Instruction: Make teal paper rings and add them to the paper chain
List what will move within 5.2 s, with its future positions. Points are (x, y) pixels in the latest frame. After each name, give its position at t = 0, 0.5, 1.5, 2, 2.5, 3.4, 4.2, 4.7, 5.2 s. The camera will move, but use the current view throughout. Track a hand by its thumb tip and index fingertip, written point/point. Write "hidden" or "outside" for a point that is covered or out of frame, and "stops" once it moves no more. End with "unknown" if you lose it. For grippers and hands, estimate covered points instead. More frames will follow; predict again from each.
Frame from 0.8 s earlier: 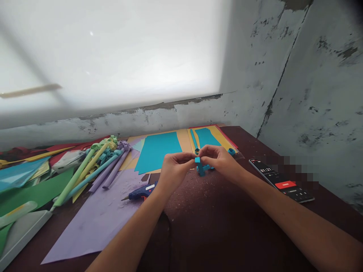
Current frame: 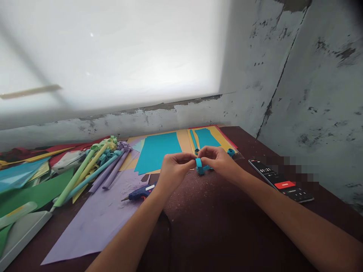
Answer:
left hand: (198, 161)/(202, 160) (196, 161)/(200, 161) (200, 162)/(202, 159) (197, 161)/(202, 160) (198, 162)/(201, 161) (199, 163)/(201, 160) (199, 163)/(202, 161) (202, 160)/(201, 157) (197, 156)/(196, 154)

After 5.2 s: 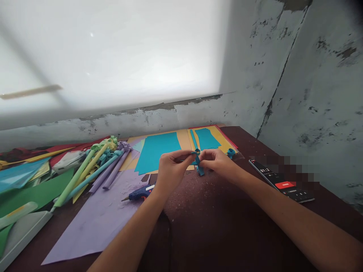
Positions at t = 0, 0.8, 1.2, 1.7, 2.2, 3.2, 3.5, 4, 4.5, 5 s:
teal paper strip ring: (197, 160) (208, 159) (207, 160) (208, 154) (201, 156) (197, 157) stops
left hand: (197, 155)/(196, 154) (198, 176)/(203, 166) (198, 174)/(202, 169) (199, 168)/(202, 161) (194, 160)/(192, 152) (197, 157)/(197, 156) (197, 157)/(197, 157) (197, 160)/(198, 158) stops
right hand: (198, 164)/(199, 163) (205, 161)/(212, 160) (206, 163)/(211, 162) (205, 159)/(210, 157) (199, 159)/(204, 157) (201, 159)/(199, 158) (201, 159)/(199, 158) (201, 161)/(198, 160) (198, 158)/(197, 159) (198, 156)/(197, 156)

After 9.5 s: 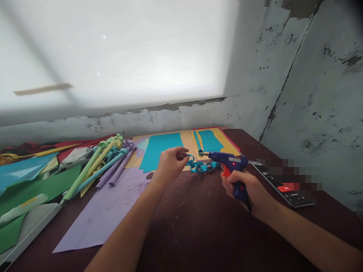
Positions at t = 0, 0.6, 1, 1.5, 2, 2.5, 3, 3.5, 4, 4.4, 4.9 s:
blue hot glue gun: (202, 175) (220, 159) (218, 159) (218, 160) (218, 160) (219, 159) (218, 160) (218, 161) (217, 160) (216, 163) (194, 184)

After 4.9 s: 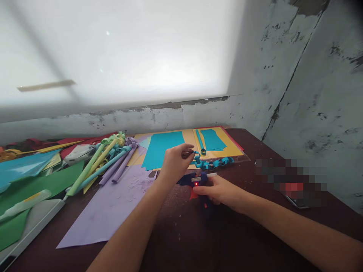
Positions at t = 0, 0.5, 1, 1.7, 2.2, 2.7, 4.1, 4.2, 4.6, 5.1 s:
teal paper strip ring: (196, 154) (197, 154) (199, 155) (204, 159) (204, 158) (204, 158) (204, 158) (204, 158) stops
teal paper chain: (214, 163) (214, 164) (206, 164) (210, 168) stops
blue hot glue gun: (199, 183) (171, 194) (161, 188) stops
left hand: (193, 154)/(196, 149) (194, 155)/(197, 151) (196, 156)/(200, 155) (201, 159)/(205, 161) (201, 160)/(205, 157) (202, 158)/(204, 162) (199, 160)/(204, 160) (198, 159)/(203, 157) (201, 159)/(204, 161) (202, 158)/(206, 157)
right hand: (192, 191)/(194, 191) (165, 205)/(166, 200) (206, 160)/(206, 157) (207, 158)/(206, 159) (207, 159)/(206, 161) (206, 159)/(205, 160) (207, 159)/(206, 157) (207, 157)/(206, 156) (208, 156)/(209, 154) (209, 156)/(209, 154)

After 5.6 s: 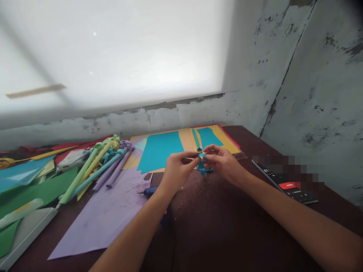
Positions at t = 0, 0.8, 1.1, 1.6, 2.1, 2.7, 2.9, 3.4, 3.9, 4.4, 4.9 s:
left hand: (202, 158)/(203, 155) (204, 154)/(206, 161) (205, 156)/(209, 157) (193, 150)/(194, 161) (198, 157)/(200, 162) (201, 160)/(203, 158) (202, 161)/(204, 159) (201, 161)/(204, 160) (202, 160)/(205, 159) (203, 159)/(204, 154) (204, 159)/(201, 156)
right hand: (205, 155)/(205, 152) (210, 151)/(210, 150) (211, 151)/(211, 150) (210, 152)/(210, 149) (205, 156)/(205, 151) (206, 154)/(207, 149) (206, 154)/(206, 150) (204, 155)/(204, 153) (204, 157)/(204, 153) stops

